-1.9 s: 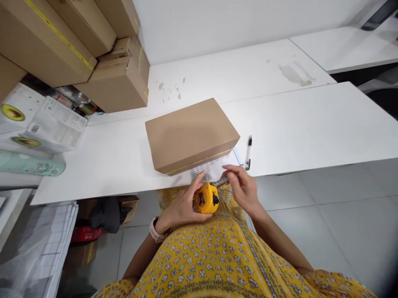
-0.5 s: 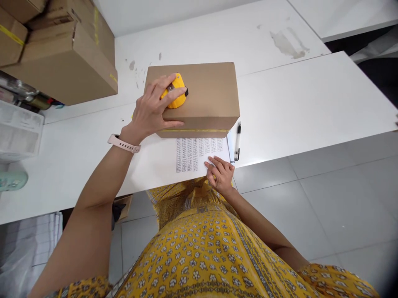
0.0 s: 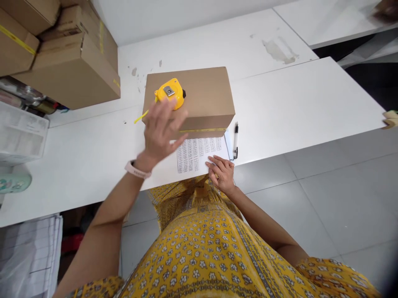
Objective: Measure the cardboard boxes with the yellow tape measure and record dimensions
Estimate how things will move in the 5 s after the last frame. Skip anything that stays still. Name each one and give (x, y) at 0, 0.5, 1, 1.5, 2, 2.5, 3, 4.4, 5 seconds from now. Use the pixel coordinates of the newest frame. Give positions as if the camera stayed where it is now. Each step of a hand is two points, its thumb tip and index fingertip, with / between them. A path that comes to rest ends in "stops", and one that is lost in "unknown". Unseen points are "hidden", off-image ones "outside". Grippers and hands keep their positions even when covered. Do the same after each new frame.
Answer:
black and clear pen: (236, 141) (238, 141) (271, 162) (238, 149) stops
left hand: (188, 138)/(186, 118) (206, 181)/(200, 156) (214, 177)/(205, 153) (210, 175)/(208, 159) stops
right hand: (211, 170)/(205, 166) (235, 135)/(237, 129) (258, 157)/(256, 157) (211, 149)/(215, 152) (214, 149)/(221, 153) (213, 150)/(220, 153) (213, 151)/(220, 154) (215, 150)/(221, 153) (214, 148)/(220, 147)

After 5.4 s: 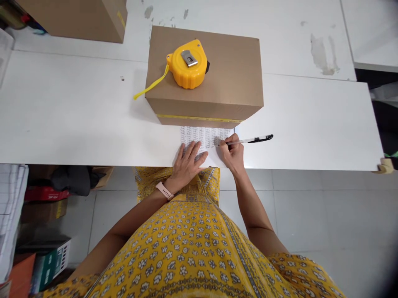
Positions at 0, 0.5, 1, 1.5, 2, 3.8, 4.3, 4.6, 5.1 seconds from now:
yellow tape measure: (190, 65) (190, 65) (190, 65) (190, 65) (190, 65) (190, 65) (186, 64) (189, 69) (191, 165)
black and clear pen: (246, 141) (243, 141) (243, 142) (243, 143) (244, 143) (271, 155) (282, 176) stops
left hand: (204, 167)/(206, 153) (204, 167)/(206, 153) (204, 167)/(206, 153) (205, 167)/(206, 153) (204, 168)/(206, 153) (204, 168)/(206, 153) (196, 86)/(177, 36) (206, 90)/(187, 55) (197, 174)/(195, 156)
right hand: (220, 141)/(226, 145) (219, 141)/(225, 146) (219, 141)/(225, 146) (219, 142)/(224, 147) (220, 142)/(225, 146) (263, 135)/(259, 131) (264, 139)/(260, 126) (274, 136)/(270, 128) (227, 160)/(206, 158)

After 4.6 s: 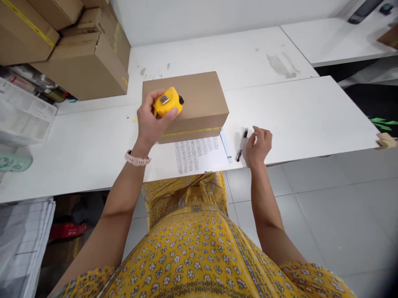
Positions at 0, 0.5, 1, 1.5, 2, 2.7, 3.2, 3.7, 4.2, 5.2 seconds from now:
yellow tape measure: (169, 103) (186, 172) (180, 172) (137, 141) (116, 105) (125, 107) (185, 163) (201, 140) (187, 147) (163, 133)
cardboard box with yellow tape: (185, 106) (185, 106) (185, 106) (185, 106) (185, 106) (185, 106) (185, 106) (185, 106) (185, 106) (176, 89)
left hand: (179, 113)/(165, 96) (189, 177)/(186, 163) (180, 176)/(177, 163) (130, 139)/(134, 129) (106, 94)/(118, 100) (114, 92)/(124, 100) (177, 171)/(185, 154) (197, 135)/(200, 135) (186, 148)/(186, 138) (162, 138)/(160, 120)
right hand: (254, 135)/(249, 130) (211, 160)/(197, 163) (192, 162)/(187, 165) (236, 115)/(237, 126) (222, 76)/(226, 92) (211, 86)/(222, 97) (183, 65)/(194, 77) (176, 73)/(187, 75) (190, 38)/(196, 57) (200, 49)/(199, 61)

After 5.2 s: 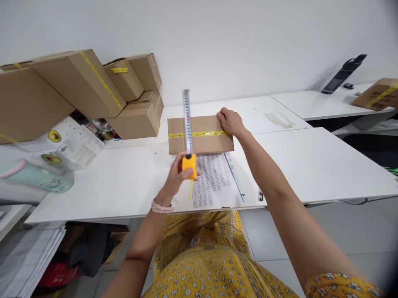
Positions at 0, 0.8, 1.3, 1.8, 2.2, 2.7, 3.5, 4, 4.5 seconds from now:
yellow tape measure: (190, 166) (212, 177) (210, 178) (202, 191) (205, 209) (214, 224) (185, 146) stops
cardboard box with yellow tape: (200, 135) (201, 134) (200, 135) (200, 141) (204, 152) stops
black and clear pen: (261, 194) (261, 194) (261, 194) (261, 194) (261, 194) (261, 194) (264, 182) (269, 197) (246, 179)
left hand: (195, 170)/(191, 156) (218, 180)/(211, 169) (215, 182)/(209, 169) (208, 199)/(201, 180) (211, 222)/(204, 195) (219, 246)/(213, 203) (193, 155)/(185, 136) (231, 214)/(229, 195) (228, 209)/(228, 194)
right hand: (219, 113)/(218, 119) (211, 118)/(202, 115) (213, 118)/(203, 115) (207, 127)/(208, 118) (220, 162)/(218, 152) (249, 183)/(243, 179) (264, 180)/(260, 174) (270, 187)/(264, 200) (228, 180)/(230, 183)

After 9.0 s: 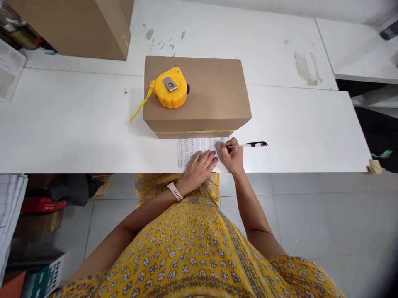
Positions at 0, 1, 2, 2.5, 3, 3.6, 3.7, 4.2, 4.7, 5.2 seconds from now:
yellow tape measure: (172, 89) (172, 89) (172, 89) (171, 90) (200, 139) (186, 136) (185, 134) (184, 138) (179, 138) (106, 81)
black and clear pen: (244, 145) (245, 145) (259, 152) (263, 156) stops
left hand: (213, 172)/(216, 158) (212, 172)/(216, 159) (213, 172)/(217, 160) (183, 106)/(164, 68) (204, 130)/(204, 122) (191, 132)/(189, 120) (189, 130)/(187, 119) (185, 134)/(185, 122) (177, 136)/(179, 122) (87, 52)/(99, 69)
right hand: (221, 145)/(226, 149) (222, 144)/(227, 148) (262, 142)/(255, 136) (259, 143)/(255, 135) (249, 136)/(214, 146) (211, 130)/(205, 146) (210, 126)/(200, 144) (214, 120)/(201, 148) (225, 120)/(219, 145) (259, 67)/(252, 86)

